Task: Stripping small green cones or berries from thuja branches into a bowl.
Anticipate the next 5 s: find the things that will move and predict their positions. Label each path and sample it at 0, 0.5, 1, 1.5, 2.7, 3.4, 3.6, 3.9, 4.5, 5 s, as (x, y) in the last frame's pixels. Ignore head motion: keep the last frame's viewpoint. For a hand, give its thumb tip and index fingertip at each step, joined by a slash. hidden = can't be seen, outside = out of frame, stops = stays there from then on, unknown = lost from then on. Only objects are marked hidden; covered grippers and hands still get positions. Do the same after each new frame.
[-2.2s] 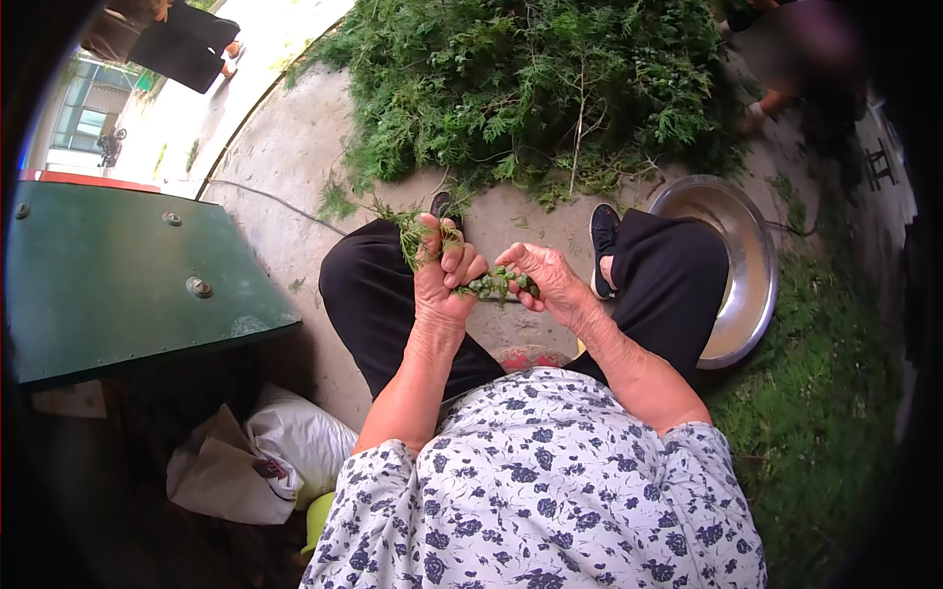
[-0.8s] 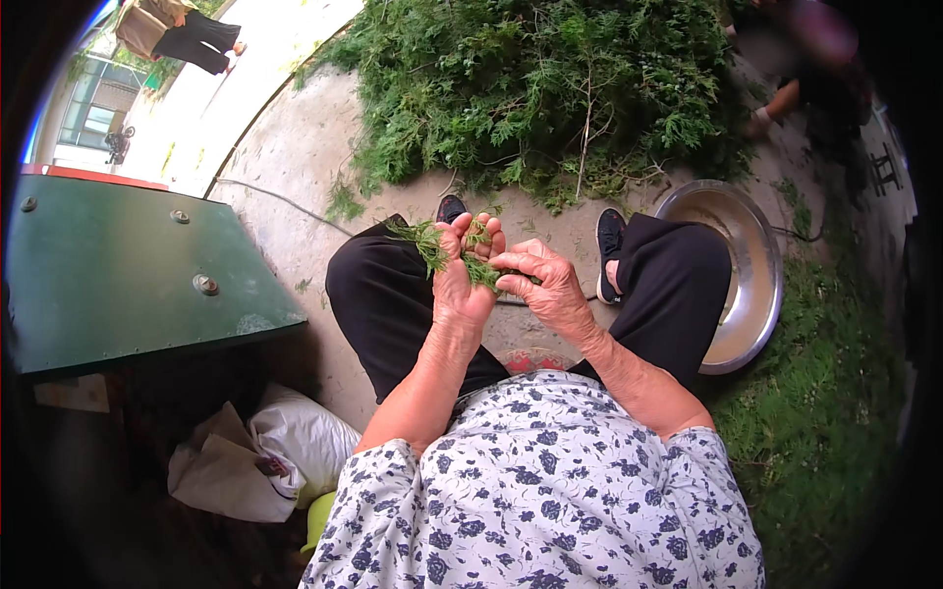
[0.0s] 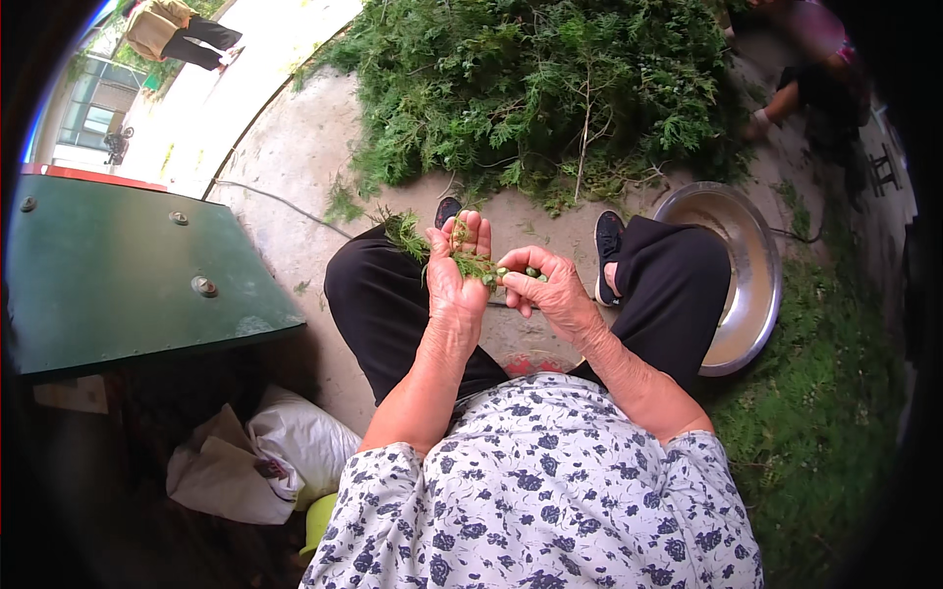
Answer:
small green thuja sprig: (457, 261) (464, 254) (467, 255) (536, 270) hidden hidden hidden hidden hidden hidden
forked thuja branch: (588, 107) (588, 107) (588, 107) (588, 107) (588, 107) (486, 84) (439, 91) (422, 98) (425, 149) (459, 149)
handful of small green cones: (535, 275) (656, 264) (743, 256) hidden hidden hidden hidden hidden hidden hidden
left hand: (428, 228)/(453, 221) (434, 224)/(459, 217) (474, 240)/(471, 242) (530, 278)/(528, 287) (483, 97)/(494, 99) (448, 83)/(464, 88) (437, 72)/(465, 72) (417, 80)/(434, 74) (447, 70)/(461, 75) (506, 91)/(515, 93)
right hand: (511, 274)/(503, 266) (512, 271)/(505, 275) (749, 244)/(746, 237) (738, 282)/(735, 279) (581, 181)/(595, 186) (535, 204)/(537, 185) (506, 210)/(496, 197) (494, 212)/(479, 208) (522, 168)/(523, 155) (507, 81)/(515, 66)

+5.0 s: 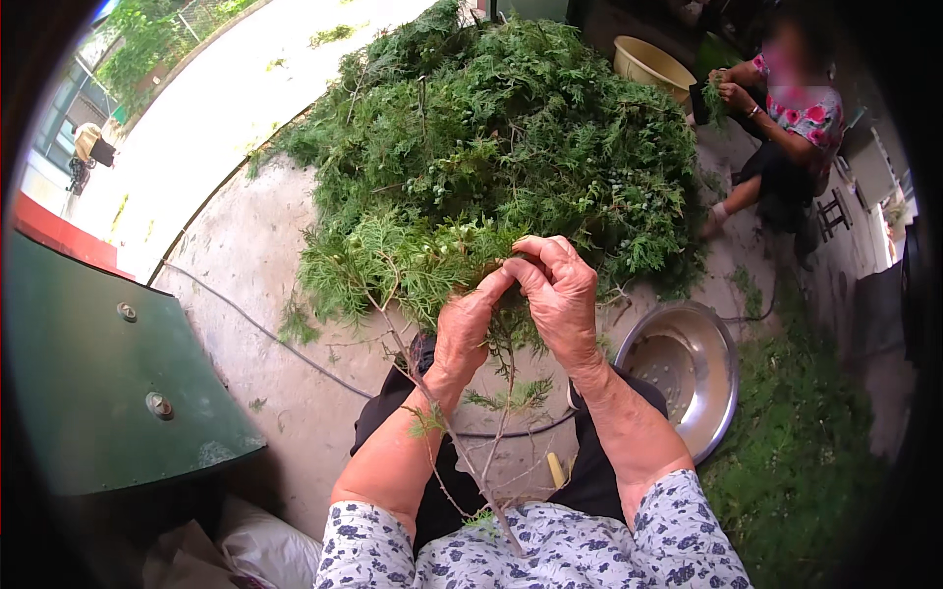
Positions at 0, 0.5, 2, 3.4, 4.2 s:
left hand: (501, 271)/(509, 268) (513, 274)/(514, 265) (549, 309)/(536, 277) (527, 276)/(523, 261) (526, 277)/(531, 265)
right hand: (508, 267)/(518, 248) (544, 254)/(537, 252) (546, 261)/(537, 249) (545, 255)/(528, 257) (561, 251)/(548, 251)

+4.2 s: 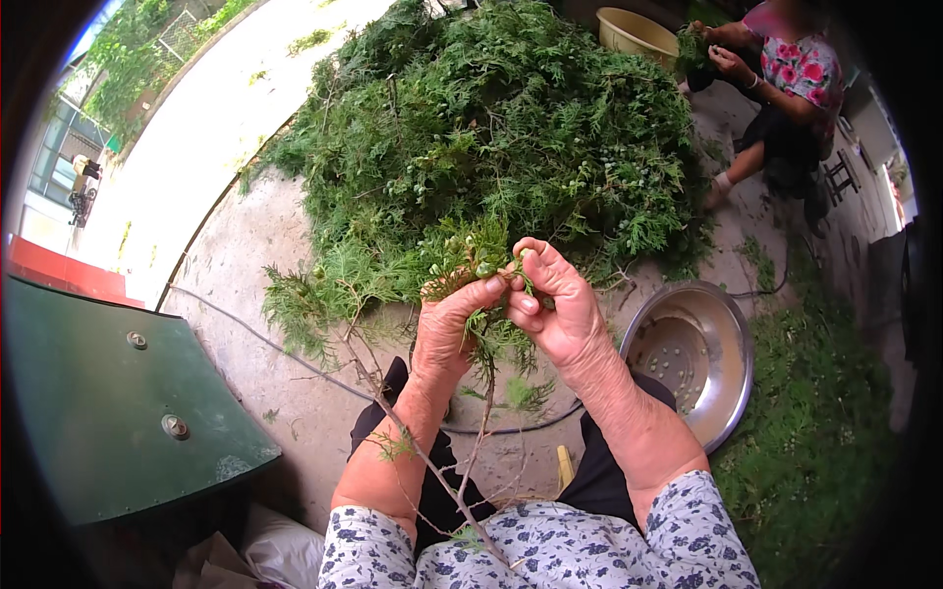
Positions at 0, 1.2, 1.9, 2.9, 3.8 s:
handful of small green cones: (542, 297) hidden (545, 268) (533, 272) (531, 268)
left hand: (495, 282)/(503, 267) (511, 288)/(510, 280) (498, 272)/(500, 263) (501, 282)/(498, 292) (498, 272)/(499, 279)
right hand: (534, 250)/(521, 250) (519, 266)/(518, 266) (507, 272)/(511, 256) (504, 282)/(501, 264) (505, 271)/(503, 261)

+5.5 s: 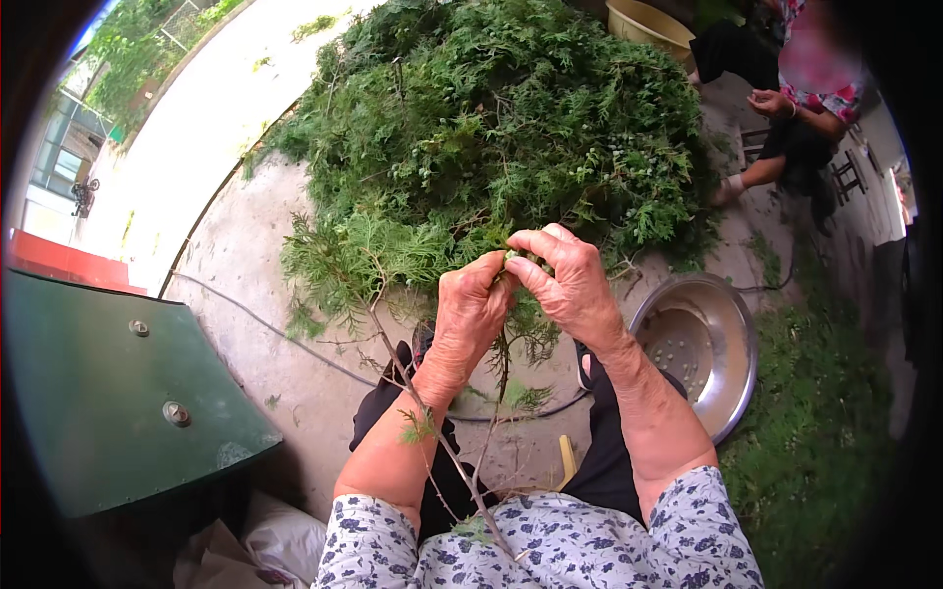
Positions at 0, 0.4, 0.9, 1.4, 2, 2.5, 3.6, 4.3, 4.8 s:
forked thuja branch: (439, 309) (423, 317) (410, 330) (397, 324) (411, 309) (412, 311) (431, 309) (428, 340) (408, 347)
left hand: (508, 269)/(508, 264) (448, 225)/(465, 229) (353, 213)/(401, 224) (336, 219)/(385, 236) (470, 241)/(470, 233) (488, 254)/(494, 247) (510, 261)/(510, 256) (481, 234)/(483, 244) (382, 218)/(404, 233)
right hand: (514, 261)/(517, 245) (596, 203)/(574, 205) (676, 331)/(676, 327) (550, 286)/(535, 319) (503, 251)/(504, 235) (525, 219)/(518, 211) (517, 260)/(516, 240) (662, 276)/(661, 277) (697, 330)/(698, 328)

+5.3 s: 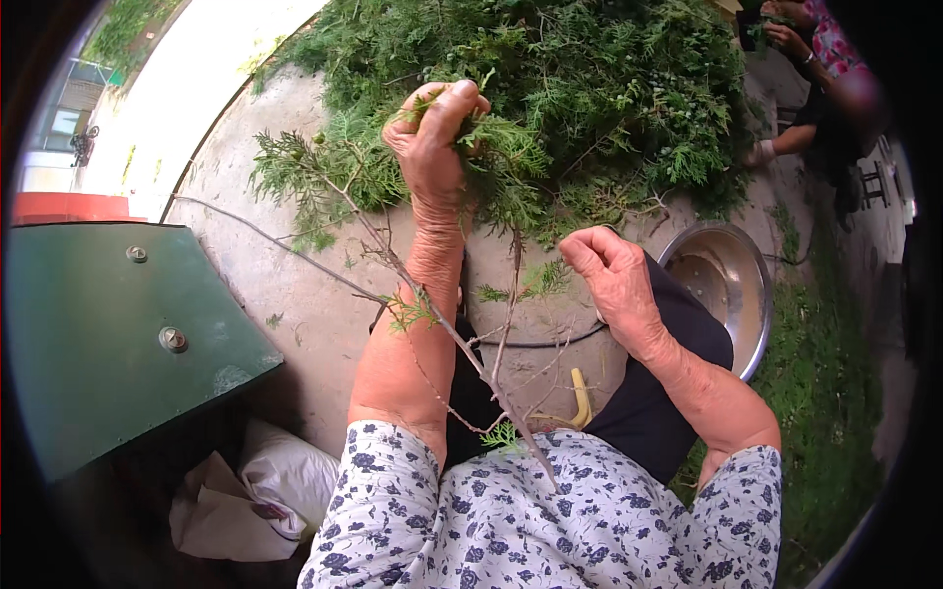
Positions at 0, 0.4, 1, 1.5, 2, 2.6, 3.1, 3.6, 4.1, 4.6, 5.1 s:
forked thuja branch: (427, 214) (376, 186) (459, 125) (467, 101) (500, 125) (545, 155) (551, 179) (557, 167) (570, 177) (583, 189) (580, 180)
left hand: (448, 86)/(463, 91) (487, 85)/(479, 85) (492, 113)/(478, 88) (478, 99)/(473, 71) (496, 111)/(512, 106) (553, 183)/(563, 159) (565, 164)/(562, 156) (578, 174)/(567, 152) (582, 185)/(581, 159) (596, 183)/(594, 165) (577, 164)/(571, 165)
right hand: (559, 259)/(561, 252) (472, 340)/(464, 312) (512, 266)/(508, 261) (550, 238)/(551, 227) (550, 182)/(547, 169) (559, 166)/(559, 141) (621, 121)/(608, 115) (602, 120)/(607, 95) (598, 122)/(612, 120) (626, 111)/(629, 120) (640, 112)/(623, 112)

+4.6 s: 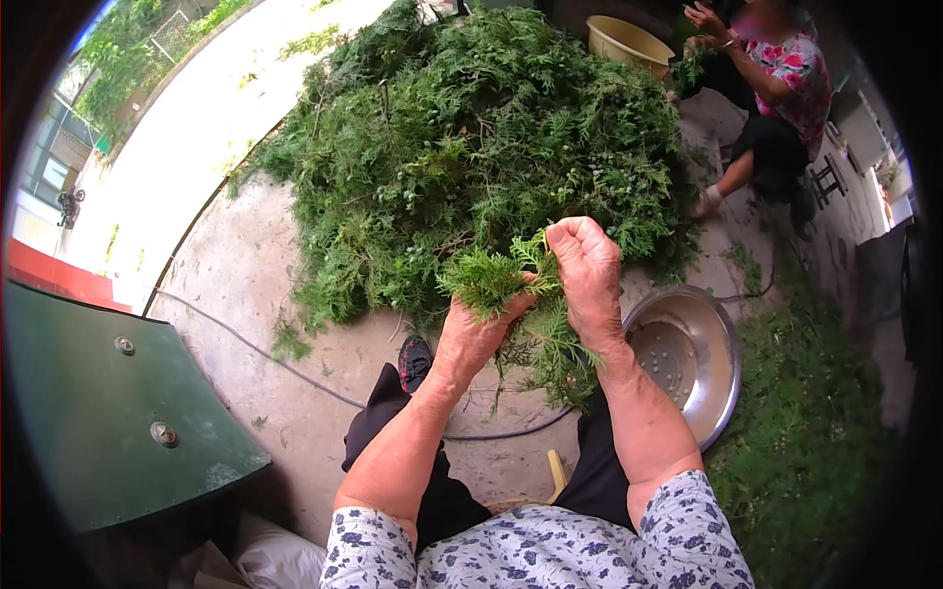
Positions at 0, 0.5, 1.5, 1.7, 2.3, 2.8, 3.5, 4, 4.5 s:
forked thuja branch: (519, 305) (516, 297) (452, 301) (441, 292) (442, 309) (412, 309) (437, 309) (502, 376) hidden
left hand: (530, 297)/(529, 279) (511, 284)/(508, 283) (346, 237)/(367, 226) (315, 252)/(338, 226) (304, 274)/(308, 230) (287, 279)/(303, 227) (274, 300)/(280, 256) (259, 292)/(259, 295) (238, 314)/(242, 310)
right hand: (551, 226)/(556, 233) (565, 224)/(551, 224) (683, 281)/(679, 277) (666, 276)/(669, 268) (551, 297)/(552, 283) (548, 278)/(544, 243) (545, 301)/(534, 276) (577, 364)/(575, 352) (285, 143)/(300, 106)

